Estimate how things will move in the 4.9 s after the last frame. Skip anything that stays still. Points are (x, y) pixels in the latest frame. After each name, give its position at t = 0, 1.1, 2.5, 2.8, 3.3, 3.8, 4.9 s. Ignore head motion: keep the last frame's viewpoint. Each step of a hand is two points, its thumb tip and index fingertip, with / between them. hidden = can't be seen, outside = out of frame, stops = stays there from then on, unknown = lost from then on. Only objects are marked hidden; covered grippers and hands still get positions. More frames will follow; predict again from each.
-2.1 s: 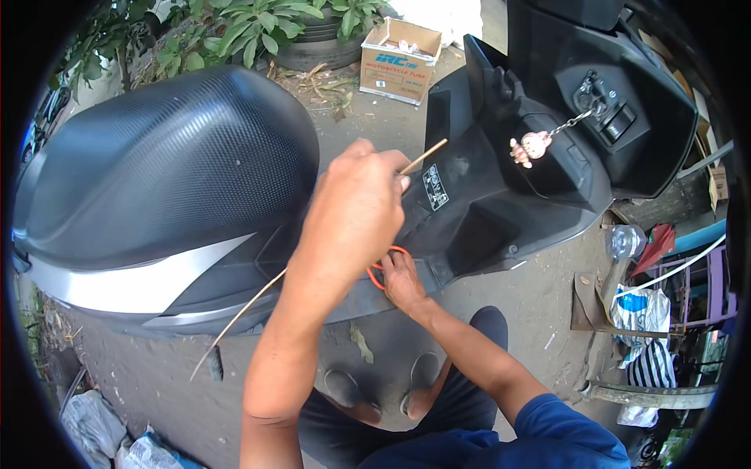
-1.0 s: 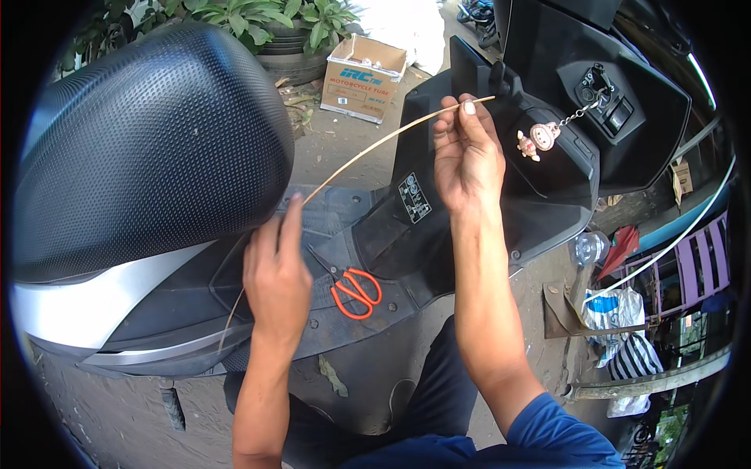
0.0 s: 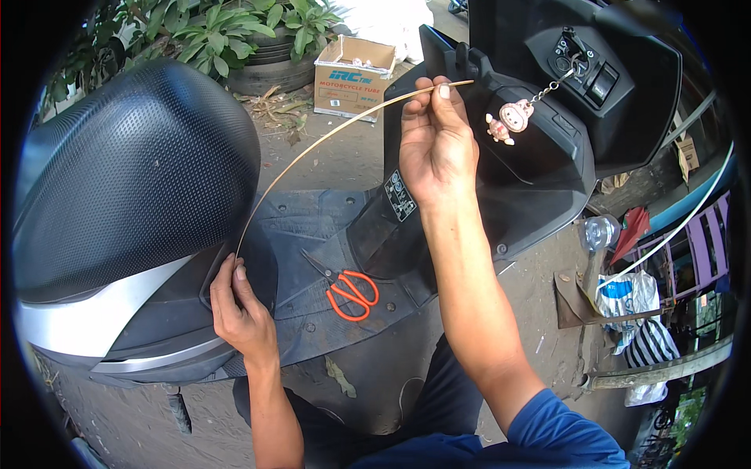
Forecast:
thin tan stick: (322, 140) (335, 124) (347, 111) (340, 102) (337, 140) (330, 147) (287, 144)
left hand: (236, 271)/(229, 256) (239, 262)/(236, 249) (258, 210)/(254, 201) (258, 219)/(256, 214) (258, 246)/(254, 237) (251, 235)/(251, 229) (272, 232)/(272, 232)
right hand: (449, 86)/(439, 80) (465, 77)/(456, 71) (445, 63)/(442, 57) (449, 54)/(445, 50) (437, 90)/(434, 86) (431, 83)/(419, 80) (292, 167)/(285, 164)

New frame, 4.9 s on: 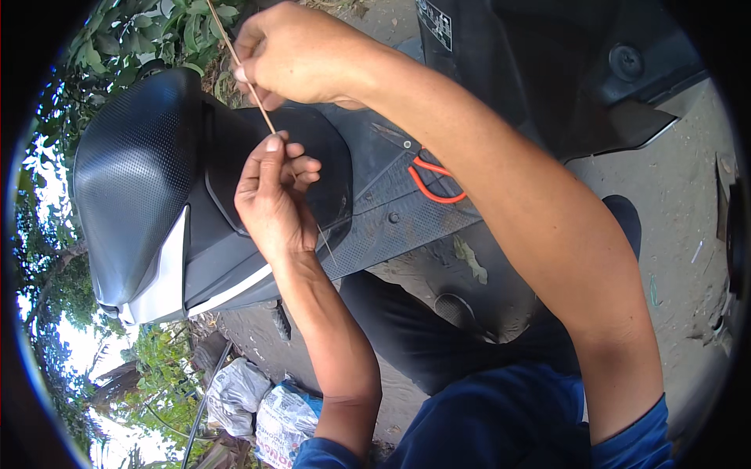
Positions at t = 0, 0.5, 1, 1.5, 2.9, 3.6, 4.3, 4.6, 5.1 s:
thin tan stick: (232, 53) (272, 43) (293, 13) (275, 29) outside outside outside outside outside
short thin stick piece: hidden hidden (338, 198) (366, 235) hidden (372, 200) stops
left hand: (275, 140)/(286, 136) (311, 143)/(318, 142) (286, 166)/(283, 151) (341, 166)/(330, 161) outside outside outside outside unknown
right hand: (249, 68)/(252, 67) (294, 101)/(296, 97) (280, 85)/(283, 80) (229, 94)/(239, 88) (230, 87)/(231, 82) (228, 85)/(239, 76) (229, 92)/(235, 87) (236, 83)/(237, 74) (228, 81)/(230, 73)

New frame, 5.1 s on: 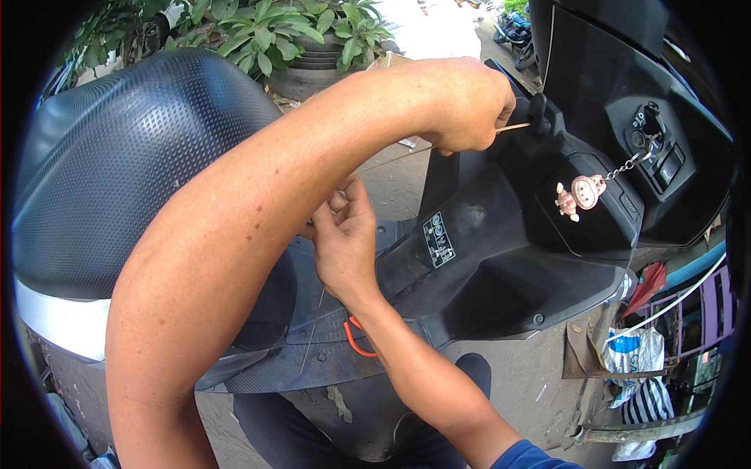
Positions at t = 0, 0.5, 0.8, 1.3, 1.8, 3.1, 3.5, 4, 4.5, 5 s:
thin tan stick: (405, 155) (405, 149) (399, 161) (374, 154) (392, 160) (402, 155) (412, 151) stops
left hand: (468, 134)/(478, 127) (481, 122)/(480, 136) (467, 128)/(466, 144) (420, 96)/(433, 68) (453, 109)/(462, 99) (482, 127)/(487, 126) (495, 130)/(495, 116) (498, 138)/(499, 119) unknown
right hand: (312, 189)/(317, 183) (311, 186)/(315, 180) (324, 248)/(328, 243) (306, 344)/(308, 335) (322, 359)/(317, 355) (330, 359)/(317, 354) (319, 359)/(311, 356) (316, 356)/(312, 357) (315, 355)/(312, 353) (328, 357)/(318, 354)

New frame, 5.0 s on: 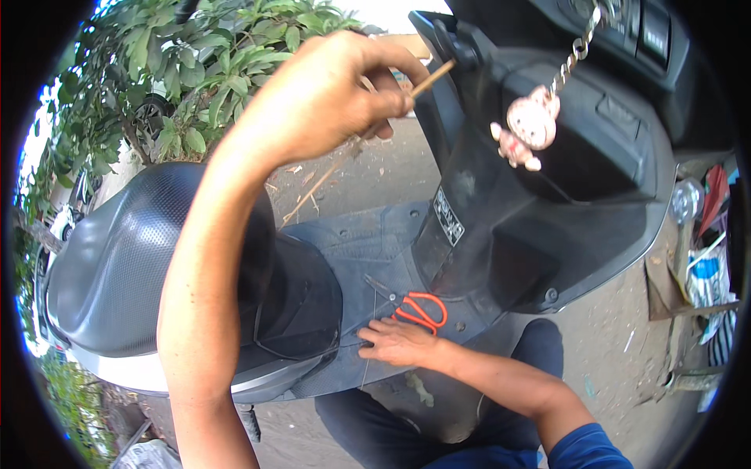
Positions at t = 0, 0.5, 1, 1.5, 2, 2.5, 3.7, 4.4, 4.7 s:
thin tan stick: (350, 150) (348, 157) (428, 93) (363, 159) (366, 158) (347, 162) hidden hidden hidden
orange-handled scissors: (408, 306) (408, 306) (408, 306) (408, 306) (408, 306) (408, 306) (513, 364) (511, 358) (516, 363)
left hand: (404, 103)/(416, 86) (405, 101)/(421, 87) (406, 101)/(424, 87) (411, 112)/(426, 103) (434, 93)/(441, 81) (442, 73)/(447, 70) (392, 315)/(372, 303) (358, 298)/(353, 288) (380, 311)/(368, 295)
right hand: (382, 352)/(372, 351) (385, 351)/(372, 348) (386, 349)/(375, 346) (386, 348)/(376, 344) (384, 349)/(376, 346) (389, 351)/(379, 345) (512, 374)/(523, 365) stops

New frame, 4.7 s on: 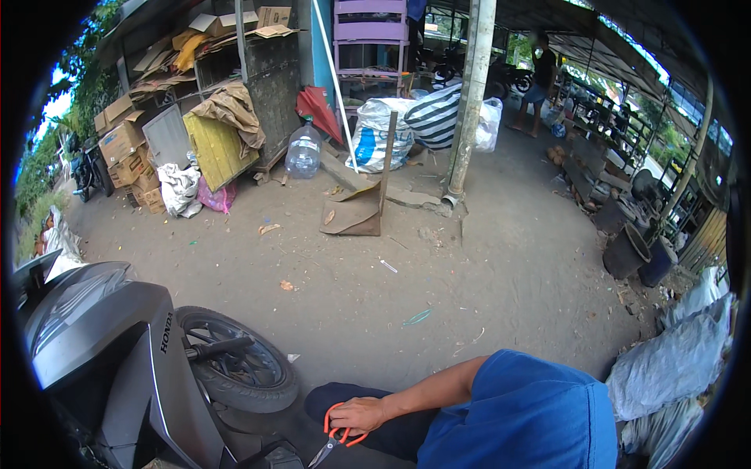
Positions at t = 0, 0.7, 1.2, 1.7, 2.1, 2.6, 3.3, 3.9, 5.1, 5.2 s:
right hand: (348, 435)/(339, 426) (339, 406)/(337, 408) (410, 463)/(400, 460) unknown

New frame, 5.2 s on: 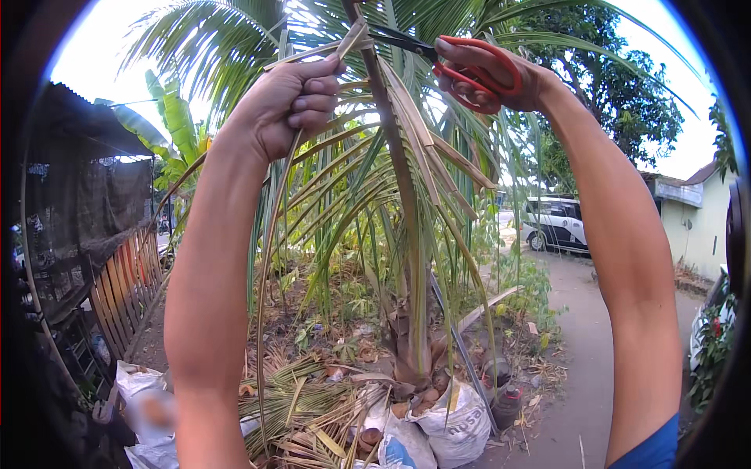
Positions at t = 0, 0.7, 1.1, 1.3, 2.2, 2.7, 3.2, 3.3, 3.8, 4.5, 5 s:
orange-handled scissors: (446, 60) (418, 74) (379, 256) (354, 391) outside outside hidden hidden hidden outside (254, 396)
long palm leaflet: (276, 205) (212, 247) (326, 410) outside outside hidden hidden hidden hidden hidden outside
left hand: (331, 56)/(342, 65) (294, 78)/(302, 94) (338, 343)/(342, 322) (346, 428)/(346, 418) outside unknown
right hand: (447, 47)/(446, 67) (397, 41)/(414, 65) (347, 290)/(363, 279) (336, 411)/(347, 404) outside unknown

